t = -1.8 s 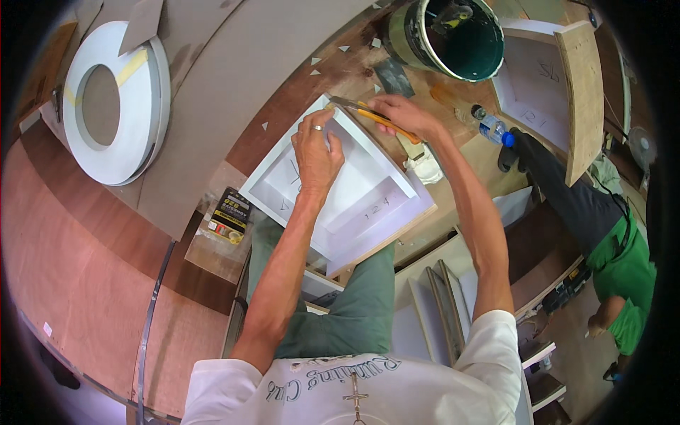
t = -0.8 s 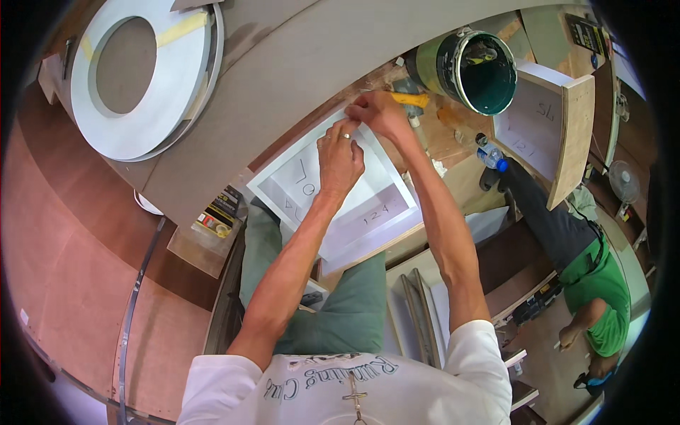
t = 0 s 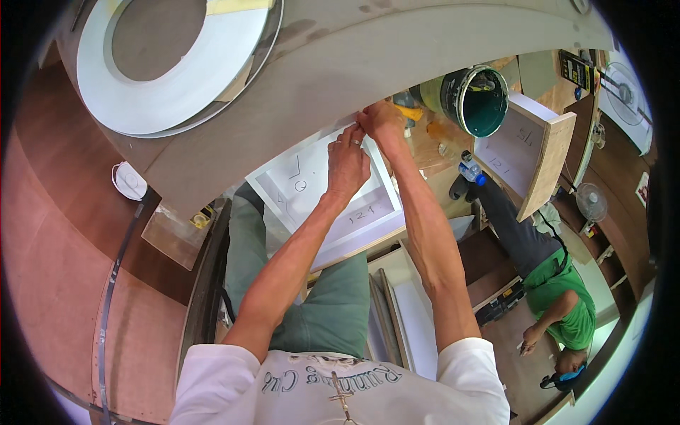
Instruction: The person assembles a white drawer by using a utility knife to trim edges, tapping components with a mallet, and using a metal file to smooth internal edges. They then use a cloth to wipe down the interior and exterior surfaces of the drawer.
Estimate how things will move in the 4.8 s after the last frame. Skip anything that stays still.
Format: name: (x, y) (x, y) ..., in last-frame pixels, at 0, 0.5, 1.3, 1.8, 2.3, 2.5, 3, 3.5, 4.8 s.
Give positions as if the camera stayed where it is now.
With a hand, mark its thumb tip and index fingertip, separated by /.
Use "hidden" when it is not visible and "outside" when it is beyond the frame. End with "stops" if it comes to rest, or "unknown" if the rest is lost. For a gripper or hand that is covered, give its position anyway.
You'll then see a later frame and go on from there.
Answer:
left hand: (361, 152)/(362, 128) (358, 153)/(365, 127) (352, 114)/(344, 108) (339, 106)/(339, 102) (338, 107)/(338, 104) (339, 107)/(338, 104) stops
right hand: (359, 116)/(367, 117) (361, 113)/(359, 118) (360, 128)/(364, 125) (352, 105)/(356, 114) (351, 125)/(361, 112) (350, 125)/(359, 112) (351, 124)/(359, 110) (354, 119)/(358, 112) (357, 115)/(355, 105)

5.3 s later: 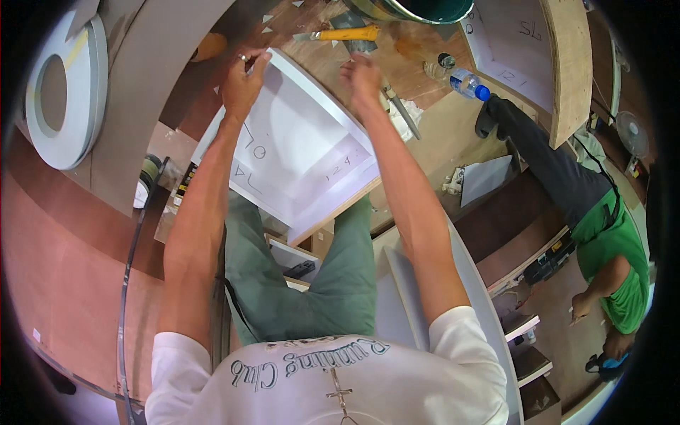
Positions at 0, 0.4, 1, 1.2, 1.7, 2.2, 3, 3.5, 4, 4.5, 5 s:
white drawer with wooden front: (292, 147) (296, 144) (291, 143) (286, 151) (283, 153) (279, 149) (277, 148) (270, 150) (276, 152) (284, 146) (288, 149)
metal file with pale handle: (399, 108) (385, 73) (390, 79) (407, 116) (443, 190) (372, 99) (330, 64) (317, 38) (337, 73) (334, 101) (342, 127)
left hand: (269, 55)/(265, 53) (273, 46)/(266, 51) (243, 69)/(241, 70) (210, 101)/(210, 99) (207, 106)/(204, 108) (214, 99)/(206, 97) (216, 103)/(214, 101) (212, 106)/(208, 104) (213, 103)/(205, 101) (263, 182)/(240, 183) (253, 188)/(233, 178)
right hand: (353, 54)/(345, 53) (400, 84)/(386, 83) (407, 87)/(401, 93) (416, 109)/(409, 111) (435, 196)/(439, 193) (381, 98)/(352, 88) (341, 63)/(318, 66) (332, 43)/(307, 49) (347, 83)/(335, 59) (334, 115)/(347, 97) (339, 136)/(351, 127)

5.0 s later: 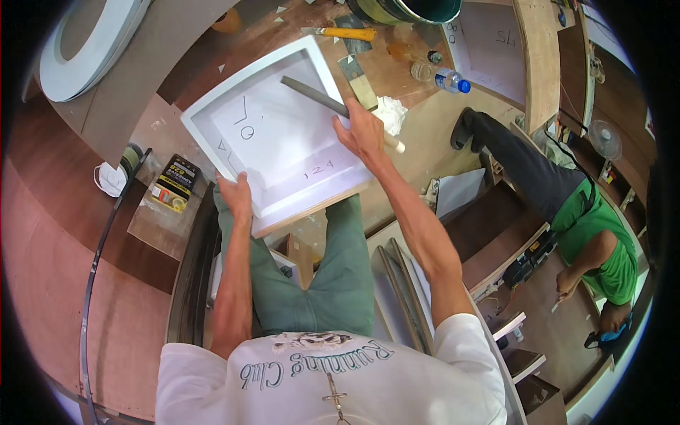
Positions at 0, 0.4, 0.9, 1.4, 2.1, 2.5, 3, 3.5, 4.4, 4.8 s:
white drawer with wooden front: (283, 133) (292, 133) (276, 124) (265, 133) (256, 132) (263, 132) (261, 130) (258, 134) (256, 127) (257, 128)
metal file with pale handle: (340, 109) (347, 154) (328, 164) (315, 217) (325, 183) (330, 183) (337, 176) (352, 193) (363, 180) (360, 179)
left hand: (242, 173)/(222, 163) (224, 133)/(217, 106) (231, 91)/(240, 67) (222, 105)/(222, 89) (225, 111)/(230, 100) (224, 109)/(229, 96) (225, 110)/(228, 100) (224, 114)/(226, 103) stops
right hand: (335, 120)/(347, 112) (331, 161)/(345, 163) (319, 165)/(332, 164) (323, 228)/(312, 207) (326, 194)/(318, 176) (333, 195)/(324, 178) (339, 188)/(330, 171) (348, 192)/(339, 175) (363, 180)/(351, 162) (361, 182)/(350, 165)

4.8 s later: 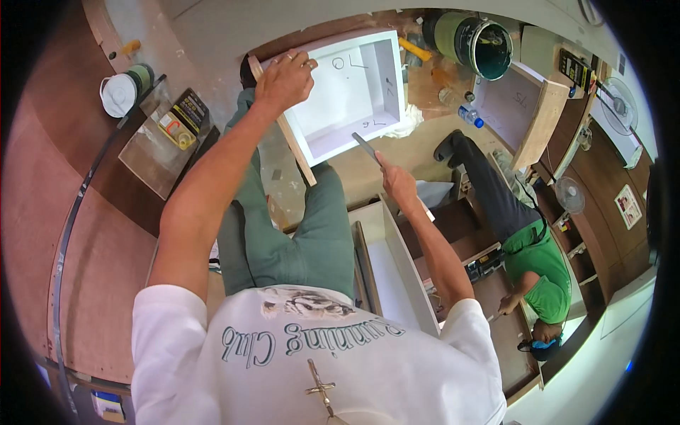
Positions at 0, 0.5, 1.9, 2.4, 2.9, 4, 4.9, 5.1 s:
metal file with pale handle: (384, 166) (406, 147) (417, 143) (399, 159) (410, 147) (398, 157) (365, 180) (366, 173)
right hand: (384, 169)/(379, 152) (402, 155)/(399, 139) (414, 150)/(411, 135) (401, 159)/(396, 144) (405, 154)/(402, 139) (393, 164)/(390, 146) (364, 183)/(358, 168) (364, 171)/(361, 154)

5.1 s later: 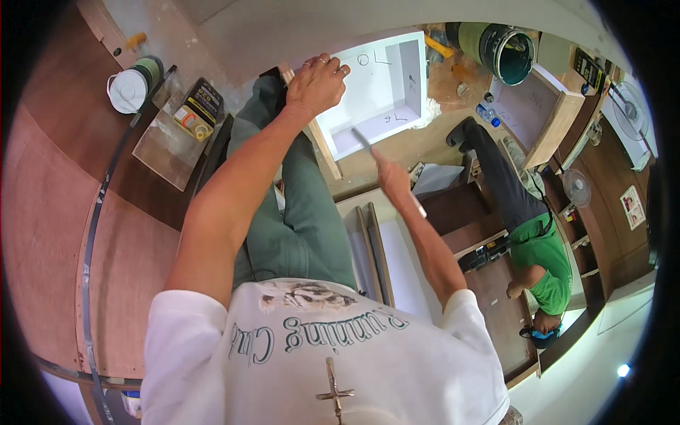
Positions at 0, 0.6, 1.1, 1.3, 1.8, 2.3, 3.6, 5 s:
white drawer with wooden front: (363, 96) (362, 100) (352, 101) (358, 104) (351, 99) (363, 101) (362, 98) (347, 92)
metal file with pale handle: (381, 164) (372, 162) (368, 179) (373, 162) (369, 173) (385, 159) (418, 144) (421, 93)
right hand: (380, 161)/(376, 145) (368, 168)/(363, 151) (367, 177)/(361, 160) (369, 166)/(362, 150) (369, 171)/(365, 155) (378, 163)/(375, 146) (412, 149)/(409, 134) (411, 90)/(420, 89)

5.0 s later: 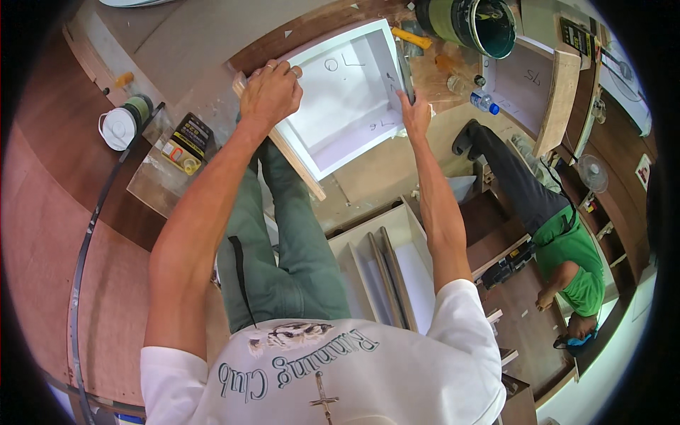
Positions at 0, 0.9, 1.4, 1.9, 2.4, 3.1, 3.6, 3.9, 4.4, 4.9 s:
white drawer with wooden front: (324, 102) (339, 97) (342, 97) (344, 105) (343, 109) (343, 113) (330, 113) (337, 110) (343, 106) (342, 106)
metal file with pale handle: (410, 93) (416, 155) (402, 84) hidden hidden hidden hidden hidden hidden hidden
small gray sandpaper piece: hidden (408, 68) (408, 68) (402, 66) (426, 122) (349, 156) (331, 164) (363, 142) (393, 124) (396, 126)
right hand: (399, 92)/(409, 90) (411, 157)/(416, 153) (408, 93)/(407, 82) (402, 45)/(409, 45) (426, 114)/(431, 112) (357, 166)/(346, 151) (345, 181)/(333, 160) (370, 155)/(367, 135) (391, 141)/(385, 123) (400, 138)/(394, 121)

